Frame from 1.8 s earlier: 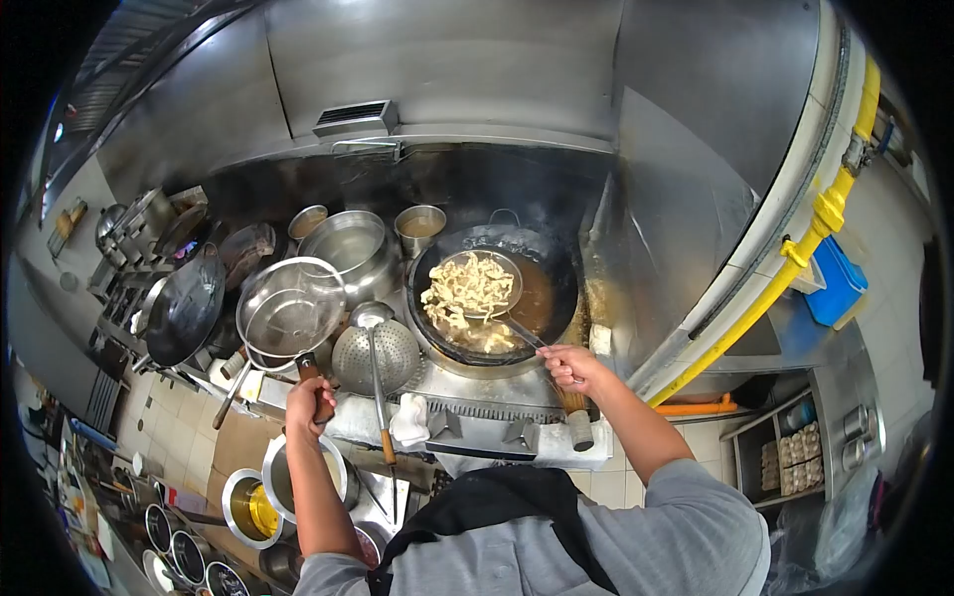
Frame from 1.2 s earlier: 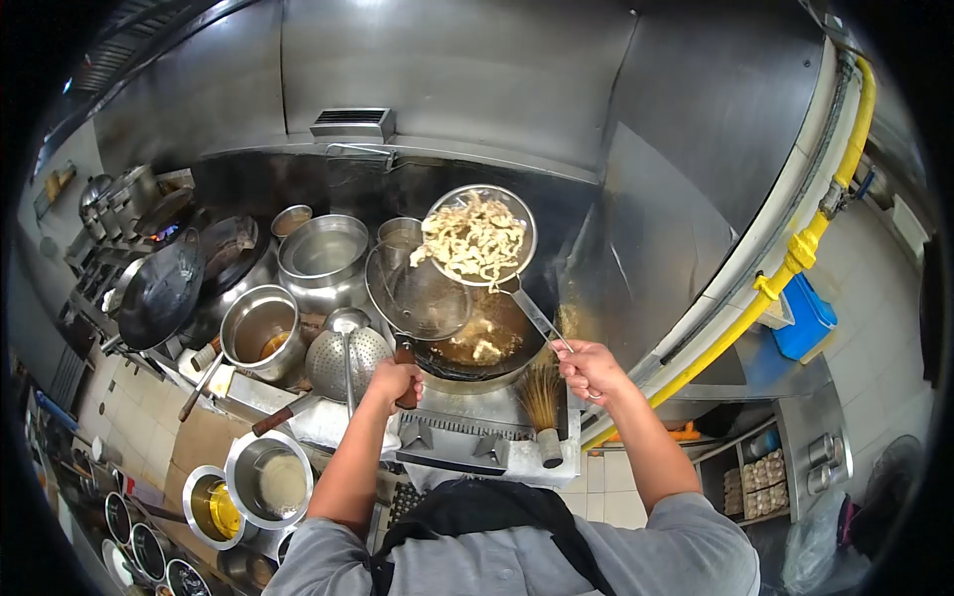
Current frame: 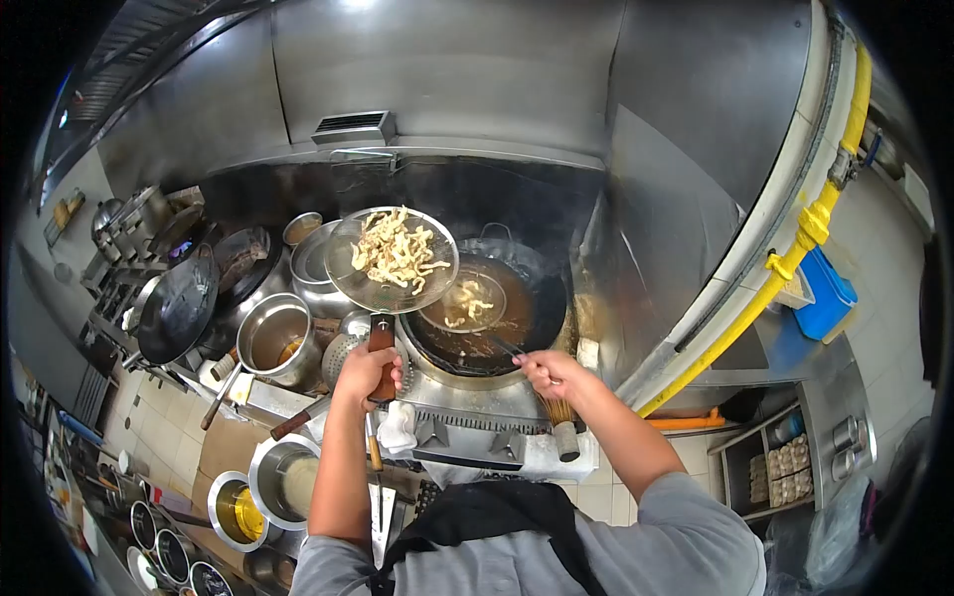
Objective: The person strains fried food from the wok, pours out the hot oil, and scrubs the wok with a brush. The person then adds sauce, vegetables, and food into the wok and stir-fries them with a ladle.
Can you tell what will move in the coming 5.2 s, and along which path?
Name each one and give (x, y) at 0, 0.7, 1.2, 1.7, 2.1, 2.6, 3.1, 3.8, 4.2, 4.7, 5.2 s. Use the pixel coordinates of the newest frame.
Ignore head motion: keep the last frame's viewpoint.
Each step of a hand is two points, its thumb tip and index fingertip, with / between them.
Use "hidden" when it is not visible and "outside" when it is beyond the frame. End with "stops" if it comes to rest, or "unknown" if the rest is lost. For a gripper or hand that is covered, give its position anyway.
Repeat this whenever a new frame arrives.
fine mesh skimmer with metal handle: (464, 301) (497, 225) (576, 239) (315, 308) (266, 333) stops
wire strainer with wooden handle: (391, 259) (441, 294) (455, 277) (318, 279) (267, 323) (261, 326) (262, 312) (226, 550) hidden hidden hidden
batch of fried food strips: (394, 249) (443, 289) (461, 267) (319, 270) (268, 318) (262, 321) (266, 305) (210, 511) hidden hidden hidden
long steel ladle: (358, 325) (358, 325) (358, 325) (358, 325) (358, 325) (350, 308) (299, 220) (250, 513) outside outside outside
left hand: (396, 352)/(396, 355) (436, 364)/(436, 370) (442, 368)/(441, 369) (320, 369)/(319, 369) (277, 398)/(279, 398) (254, 389)/(266, 392) (273, 380)/(276, 382) outside unknown
right hand: (524, 358)/(520, 361) (580, 343)/(574, 336) (615, 347)/(612, 341) (394, 361)/(389, 364) (346, 427)/(351, 443) (349, 400)/(358, 404) (325, 306)/(329, 306) (450, 523)/(427, 562) outside outside outside

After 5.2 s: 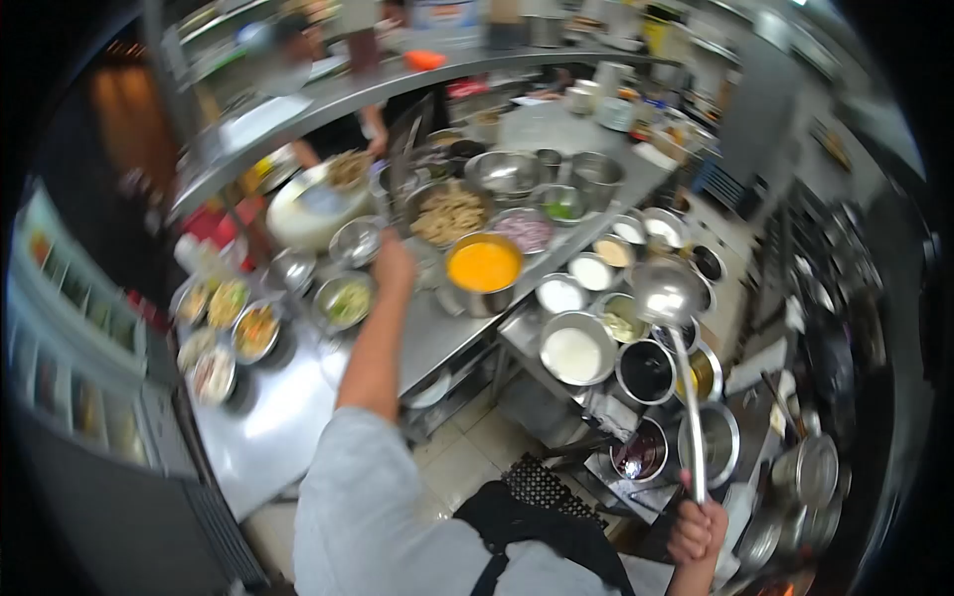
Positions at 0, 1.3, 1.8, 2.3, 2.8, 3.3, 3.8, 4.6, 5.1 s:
fine mesh skimmer with metal handle: (815, 469) (815, 469) (815, 469) (815, 469) (848, 505) (817, 460) stops
wire strainer with wooden handle: (408, 156) (826, 455) (835, 460) (823, 402) (817, 418) (808, 474) (809, 455) stops
long steel ladle: (666, 291) (835, 574) (762, 539) (779, 532) (782, 535) (782, 535) (787, 534) hidden hidden
white cloth: (742, 562) (742, 562) (742, 562) (742, 562) (742, 562) (742, 562) (742, 562) (730, 595) outside
left hand: (399, 244)/(396, 237) (811, 485)/(808, 483) (816, 472)/(813, 472) (794, 442)/(793, 440) (800, 455)/(795, 454) (817, 452)/(805, 478) (722, 501)/(718, 505) outside outside
right hand: (708, 506)/(688, 475) outside (756, 559)/(763, 563) (758, 522)/(751, 526) (819, 525)/(813, 526) (821, 470)/(809, 468) (756, 521)/(742, 516) unknown

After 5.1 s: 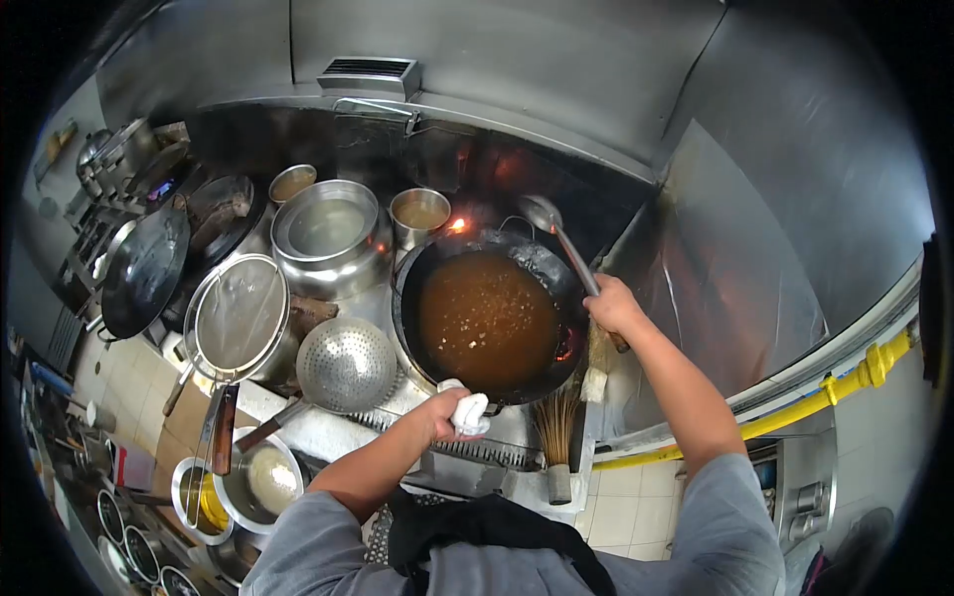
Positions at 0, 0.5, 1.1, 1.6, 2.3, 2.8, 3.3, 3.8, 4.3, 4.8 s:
long steel ladle: (541, 213) (513, 221) (471, 213) (355, 181) (299, 205) (289, 206) (279, 212) stops
black two-handled wok: (493, 317) (487, 318) (460, 349) (339, 349) (281, 372) (269, 369) (259, 379) (257, 381) (254, 378) (253, 368)
white cloth: (467, 410) (472, 412) (438, 468) (325, 502) (272, 517) (262, 513) (252, 518) (244, 521) (237, 518) (239, 503)
left hand: (473, 393)/(484, 402) (475, 403)/(478, 401) (442, 453)/(452, 449) (322, 481)/(329, 476) (256, 490)/(265, 488) (248, 486)/(257, 486) (236, 490)/(244, 495) (228, 493)/(236, 498) (220, 488)/(227, 495) (223, 474)/(230, 479)
right hand: (590, 299)/(594, 291) (576, 272)/(577, 267) (577, 259)/(574, 250) (426, 216)/(427, 203) (274, 232)/(281, 223) (258, 228)/(266, 218) (237, 233)/(252, 220) (239, 221)/(248, 211) (232, 215)/(251, 185) (224, 202)/(231, 197)

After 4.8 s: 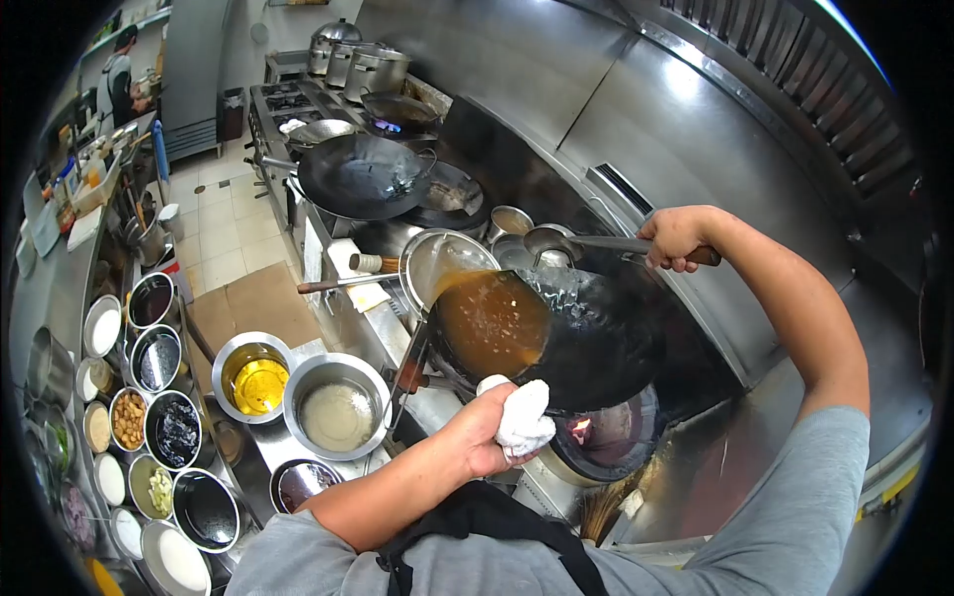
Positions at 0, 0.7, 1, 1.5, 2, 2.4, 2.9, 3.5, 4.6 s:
long steel ladle: (550, 247) (544, 222) (545, 165) (636, 225) (545, 271) (561, 274) (605, 386) hidden (509, 346)
black two-handled wok: (544, 341) (554, 299) (558, 269) (585, 333) (597, 410) (609, 416) stops
white cloth: (522, 416) (520, 383) (488, 380) (551, 399) (555, 455) (575, 459) (572, 475) (393, 557) (506, 548)
left hand: (525, 390)/(539, 396) (516, 354)/(534, 360) (498, 355)/(529, 370) (559, 391)/(564, 397) (563, 446)/(551, 458) (582, 452)/(585, 460) (585, 464)/(584, 473) (390, 555)/(418, 540) (527, 552)/(514, 530)
right hand: (657, 266)/(655, 264) (628, 214)/(631, 214) (653, 170)/(644, 153) (681, 284)/(688, 281) (564, 299)/(571, 303) (624, 338)/(609, 335) (663, 451)/(663, 456) (505, 442)/(510, 456) (542, 557)/(527, 543)

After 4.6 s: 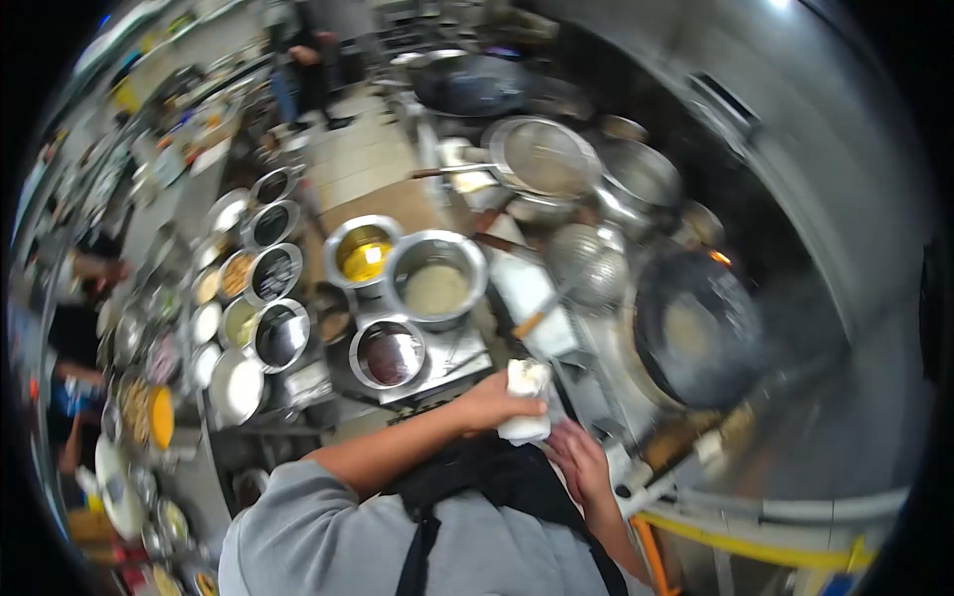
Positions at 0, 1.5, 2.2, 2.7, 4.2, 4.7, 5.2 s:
black two-handled wok: (696, 328) (696, 328) (696, 328) (698, 334) (719, 324) (725, 356) (695, 324)
white cloth: (525, 399) (611, 338) (617, 362) (656, 367) (673, 304) (703, 342) (631, 316)
bamboo wok brush: (663, 447) (707, 332) (680, 320) (718, 392) (755, 396) (798, 358) (836, 314)
left hand: (542, 407)/(543, 386) (623, 337)/(624, 352) (623, 355)/(627, 367) (667, 357)/(669, 368) (671, 325)/(669, 302) (698, 364)/(700, 331) (641, 312)/(633, 317)
right hand: (569, 438)/(562, 421) (720, 354)/(722, 356) (687, 344)/(692, 332) (735, 420)/(737, 408) (754, 414)/(756, 414) (694, 405)/(696, 401) (818, 353)/(835, 350)

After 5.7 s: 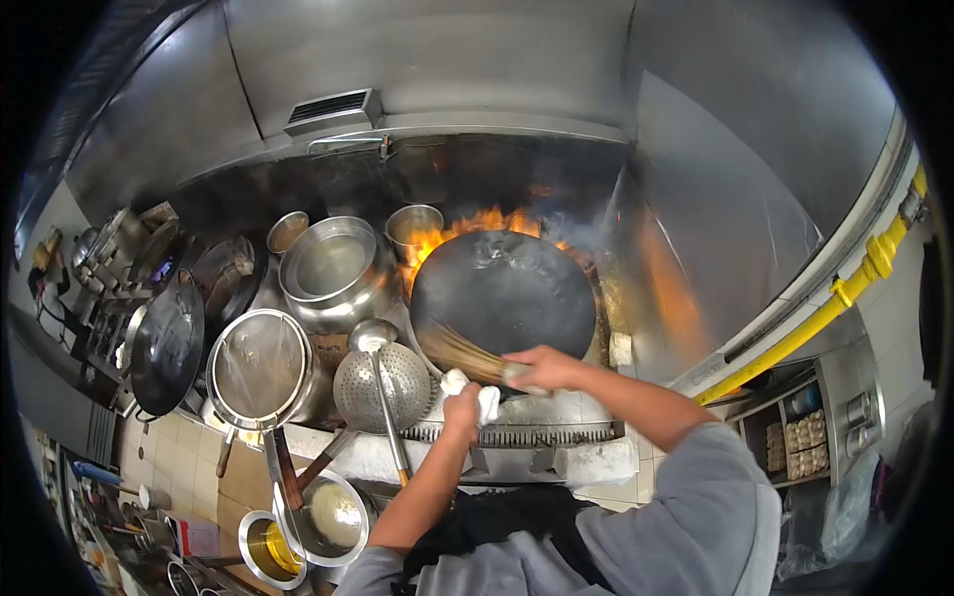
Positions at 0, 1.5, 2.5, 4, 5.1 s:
white cloth: (473, 396) (358, 514) hidden hidden hidden
bamboo wok brush: (474, 359) (601, 412) (601, 412) hidden hidden
left hand: (476, 385)/(481, 387) (370, 508)/(357, 505) (286, 589)/(282, 575) outside unknown
right hand: (517, 377)/(509, 353) (498, 514)/(502, 505) (305, 464)/(315, 473) outside outside

